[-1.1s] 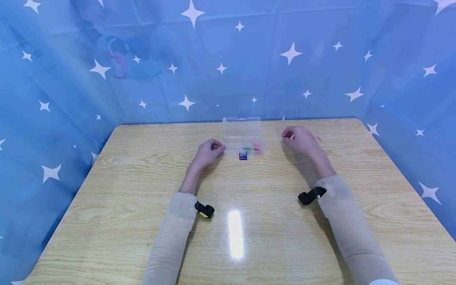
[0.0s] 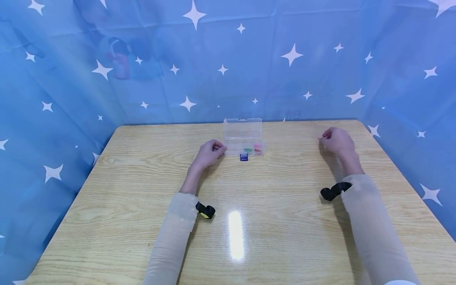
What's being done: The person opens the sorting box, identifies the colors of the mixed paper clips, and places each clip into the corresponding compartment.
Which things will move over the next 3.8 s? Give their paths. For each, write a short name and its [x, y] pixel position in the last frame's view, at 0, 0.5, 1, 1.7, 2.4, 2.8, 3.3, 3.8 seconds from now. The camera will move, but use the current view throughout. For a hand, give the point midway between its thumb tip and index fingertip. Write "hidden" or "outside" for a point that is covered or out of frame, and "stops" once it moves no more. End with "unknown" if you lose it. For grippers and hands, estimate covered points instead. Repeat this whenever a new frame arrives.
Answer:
pink paper clip: [320, 139] [320, 140] [319, 138] [307, 139] [292, 135] [279, 134] [266, 135] [258, 138]
right hand: [327, 138] [328, 141] [327, 140] [315, 139] [299, 135] [287, 135] [275, 136] [266, 139]

